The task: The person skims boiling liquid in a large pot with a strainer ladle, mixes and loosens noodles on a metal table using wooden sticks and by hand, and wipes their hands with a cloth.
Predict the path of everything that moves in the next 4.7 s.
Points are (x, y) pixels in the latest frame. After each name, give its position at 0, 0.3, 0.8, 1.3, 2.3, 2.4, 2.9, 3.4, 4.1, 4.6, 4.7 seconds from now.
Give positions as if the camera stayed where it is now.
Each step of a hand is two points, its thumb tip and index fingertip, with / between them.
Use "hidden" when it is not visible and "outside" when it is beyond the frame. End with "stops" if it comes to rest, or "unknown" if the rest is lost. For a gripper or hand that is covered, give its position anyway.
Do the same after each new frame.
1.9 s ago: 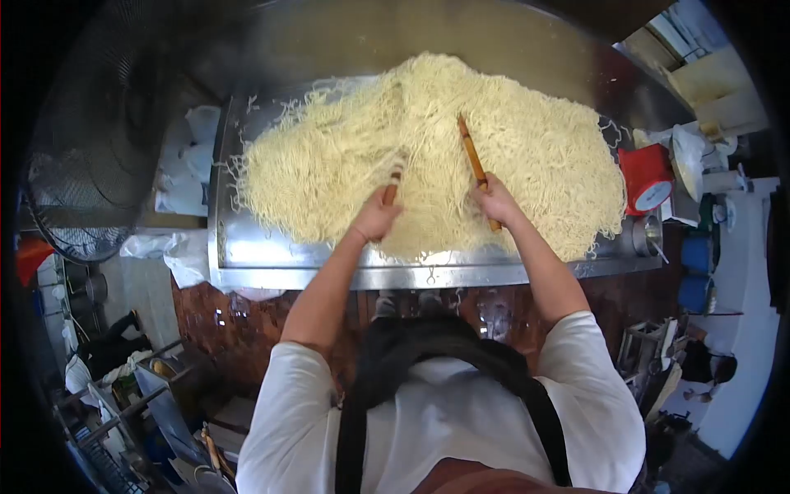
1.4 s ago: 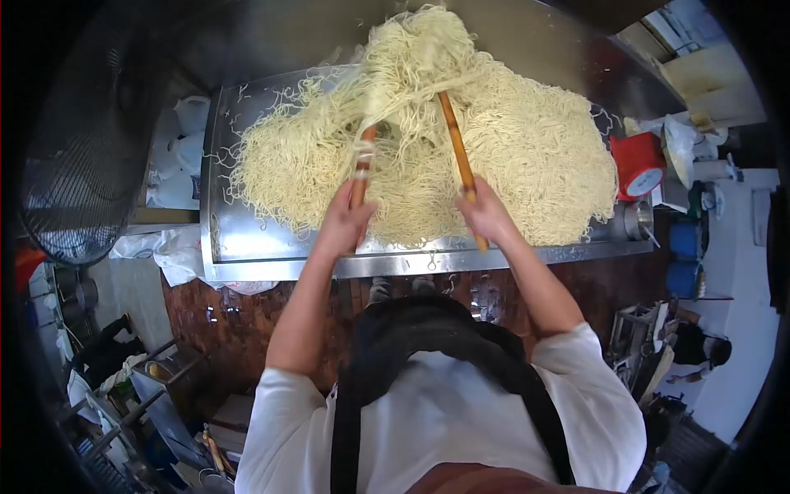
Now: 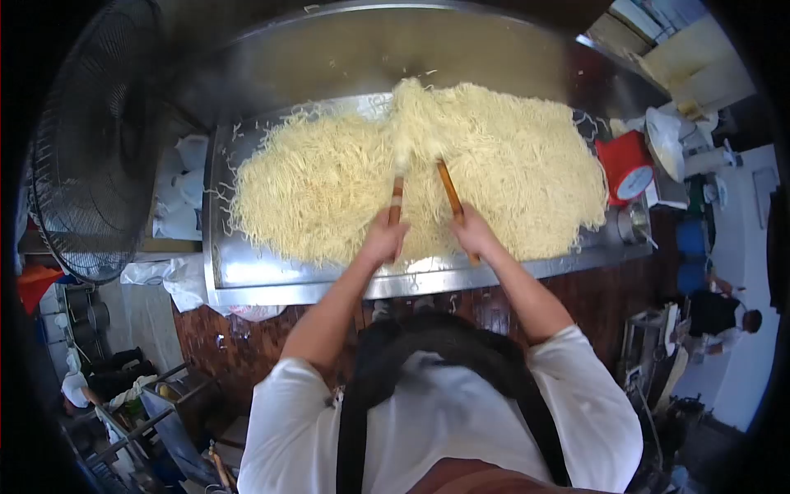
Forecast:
reddish-brown wooden stick: (397, 198) (378, 201) (386, 207) (379, 164) (368, 246) (396, 226) (395, 198) (331, 286) (347, 220) (366, 279) (404, 253)
golden-brown wooden stick: (453, 198) (469, 196) (454, 216) (423, 189) (494, 222) (469, 207) (453, 213) (507, 260) (441, 230) (485, 264) (451, 238)
pile of yellow noodles: (420, 173) (418, 160) (417, 161) (422, 174) (433, 173) (437, 173) (438, 179) (426, 177) stops
left hand: (400, 230)/(395, 217) (386, 246)/(380, 234) (391, 234)/(384, 219) (395, 215)/(386, 203) (357, 297)/(349, 284) (395, 256)/(387, 243) (415, 226)/(408, 223) (308, 350)/(305, 333) (361, 272)/(352, 260) (344, 329)/(341, 312) (383, 307)/(377, 296)
right hand: (457, 222)/(464, 212) (465, 229)/(471, 221) (451, 234)/(458, 227) (435, 226)/(439, 216) (511, 256)/(512, 244) (475, 230)/(478, 220) (453, 246)/(453, 236) (535, 303)/(533, 293) (451, 270)/(458, 255) (505, 309)/(507, 293) (472, 294)/(476, 278)

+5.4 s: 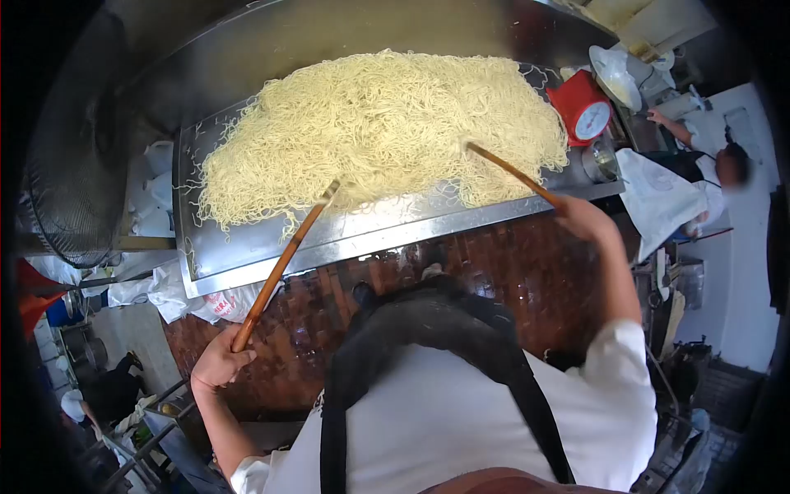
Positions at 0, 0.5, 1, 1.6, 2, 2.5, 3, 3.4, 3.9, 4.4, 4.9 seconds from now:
reddish-brown wooden stick: (284, 261) (419, 156) (430, 135) (435, 166) (406, 148) (487, 118) (493, 97) (457, 157) (501, 124) (483, 149) (510, 125)
golden-brown wooden stick: (518, 175) (563, 153) (508, 112) (513, 142) (530, 112) (528, 120) (541, 113) (574, 151) (540, 145) (567, 161) (555, 152)
pile of yellow noodles: (385, 133) (460, 106) (447, 113) (437, 109) (468, 104) (454, 113) (482, 106) (474, 112) (466, 126) (473, 115) (469, 120)
left hand: (259, 347)/(254, 337) (408, 203)/(398, 185) (449, 153)/(430, 141) (443, 183)/(435, 160) (412, 198)/(395, 180) (482, 152)/(469, 140) (502, 133)/(490, 122) (451, 195)/(440, 177) (496, 164)/(488, 161) (467, 187)/(460, 170) (508, 154)/(498, 145)
right hand: (554, 218)/(549, 205) (606, 174)/(596, 159) (515, 132)/(514, 131) (521, 164)/(519, 158) (559, 150)/(555, 137) (538, 140)/(535, 136) (548, 139)/(548, 135) (592, 189)/(589, 182) (540, 167)/(537, 163) (574, 184)/(572, 181) (550, 171)/(550, 173)

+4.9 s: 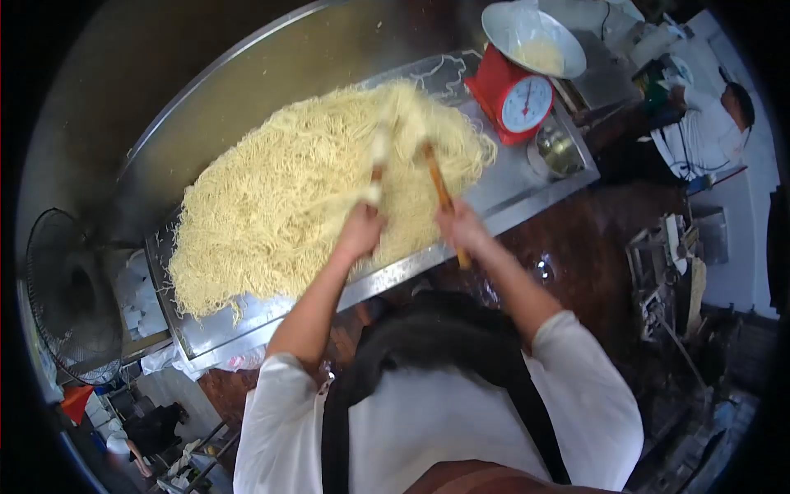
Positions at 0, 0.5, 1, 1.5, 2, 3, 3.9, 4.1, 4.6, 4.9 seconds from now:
reddish-brown wooden stick: (377, 177) (325, 250) (390, 213) (280, 256) (346, 255) (355, 235) (308, 243) (335, 196) (288, 164) (301, 278)
golden-brown wooden stick: (442, 191) (477, 212) (440, 230) (510, 230) (445, 220) (446, 228) (446, 178) (394, 160) (427, 120) (506, 205)
pile of yellow noodles: (327, 191) (314, 189) (312, 194) (312, 204) (302, 207) (306, 204) (283, 219) (285, 213) (292, 207) (324, 189)
left hand: (378, 216)/(369, 206) (307, 308)/(304, 289) (391, 233)/(385, 213) (251, 334)/(250, 316) (341, 302)/(337, 289) (344, 287)/(339, 264) (299, 297)/(295, 274) (336, 246)/(331, 221) (309, 256)/(293, 222) (290, 346)/(281, 317)
right hand: (436, 221)/(441, 221) (505, 266)/(504, 249) (437, 236)/(441, 233) (548, 288)/(548, 277) (449, 258)/(454, 247) (449, 267)/(454, 257) (481, 226)/(486, 212) (410, 198)/(416, 186) (444, 181)/(450, 161) (548, 255)/(544, 237)

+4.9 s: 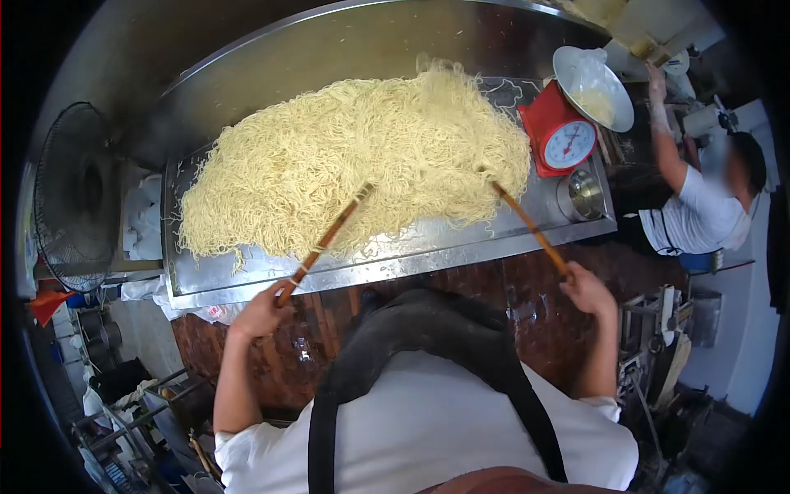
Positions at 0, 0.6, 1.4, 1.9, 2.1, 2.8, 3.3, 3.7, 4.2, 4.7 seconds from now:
reddish-brown wooden stick: (325, 241) (307, 239) (148, 259) (172, 239) (185, 222) (228, 197) (239, 191) (226, 194) (213, 188) (164, 207)
golden-brown wooden stick: (532, 227) (550, 226) (318, 151) (163, 241) (177, 226) (219, 188) (231, 175) (223, 172) (208, 173) (163, 203)
pile of yellow noodles: (355, 163) (355, 163) (355, 163) (355, 163) (355, 163) (324, 173) (249, 178) (227, 170) (219, 171) (170, 183)
left hand: (295, 303)/(293, 273) (263, 291)/(268, 260) (150, 338)/(139, 311) (198, 297)/(192, 284) (181, 276)/(182, 272) (234, 204)/(237, 196) (189, 193)/(182, 193) (213, 171)/(219, 168) (225, 165)/(230, 157) (182, 225)/(184, 217)
right hand: (558, 282)/(558, 265) (599, 271)/(596, 253) (398, 187)/(400, 170) (194, 263)/(200, 262) (211, 258)/(215, 248) (267, 245)/(265, 229) (263, 244)/(264, 228) (250, 245)/(251, 230) (235, 240)/(238, 223) (199, 243)/(197, 222)

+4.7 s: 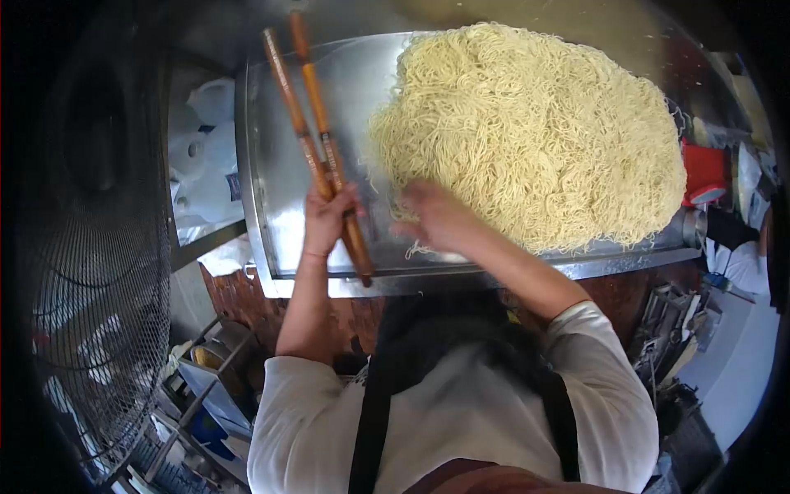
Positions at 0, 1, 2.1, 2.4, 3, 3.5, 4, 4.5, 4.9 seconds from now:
reddish-brown wooden stick: (309, 148) (274, 218) stops
golden-brown wooden stick: (328, 146) (278, 220) stops
pile of yellow noodles: (531, 142) (531, 142) (541, 173) (514, 153) (503, 162) (539, 172) (525, 157) (503, 151) (502, 165)
left hand: (351, 187)/(343, 167) (316, 214)/(288, 194) (350, 165)/(322, 132) (408, 198)/(393, 172) (375, 174)/(363, 144) (386, 202)/(383, 174) (397, 131)/(392, 108) (369, 180)/(354, 154) (317, 165)/(294, 136)
right hand: (404, 227)/(396, 186) (462, 188)/(436, 149) (430, 186)/(428, 133) (487, 205)/(492, 176) (476, 159)/(474, 125) (463, 160)/(448, 112) (429, 160)/(419, 117) (454, 197)/(454, 156) (446, 199)/(448, 143)

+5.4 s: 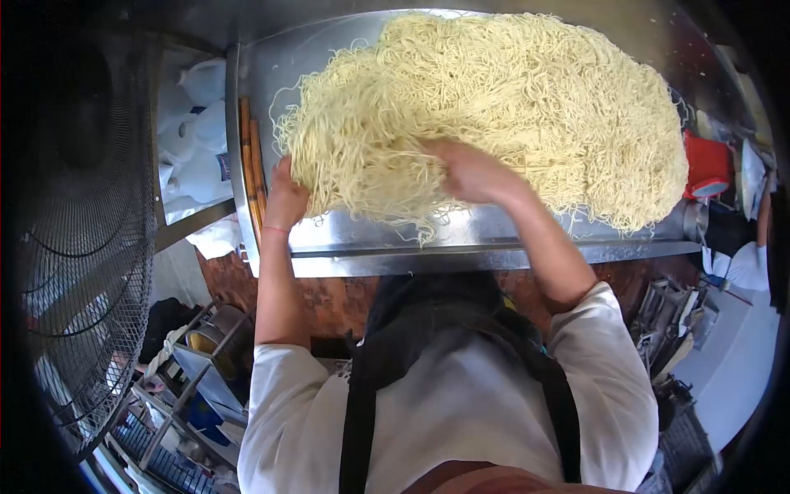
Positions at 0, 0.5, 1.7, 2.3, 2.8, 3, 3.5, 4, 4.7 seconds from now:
pile of yellow noodles: (488, 123) (490, 124) (484, 126) (498, 122) (502, 132) (508, 133) (518, 140) (514, 141) (522, 137)
left hand: (308, 180)/(302, 152) (400, 96)/(386, 79) (411, 107)/(398, 88) (413, 161)/(408, 142) (387, 148)/(376, 136) (389, 127)/(385, 127) (407, 132)/(398, 126) (404, 142)/(396, 134) (356, 98)/(346, 92)
right hand: (434, 177)/(419, 138) (406, 162)/(397, 140) (465, 61)/(455, 47) (453, 149)/(441, 110) (460, 147)/(462, 107) (434, 159)/(430, 123) (441, 161)/(436, 130) (428, 166)/(427, 128) (480, 172)/(478, 150)

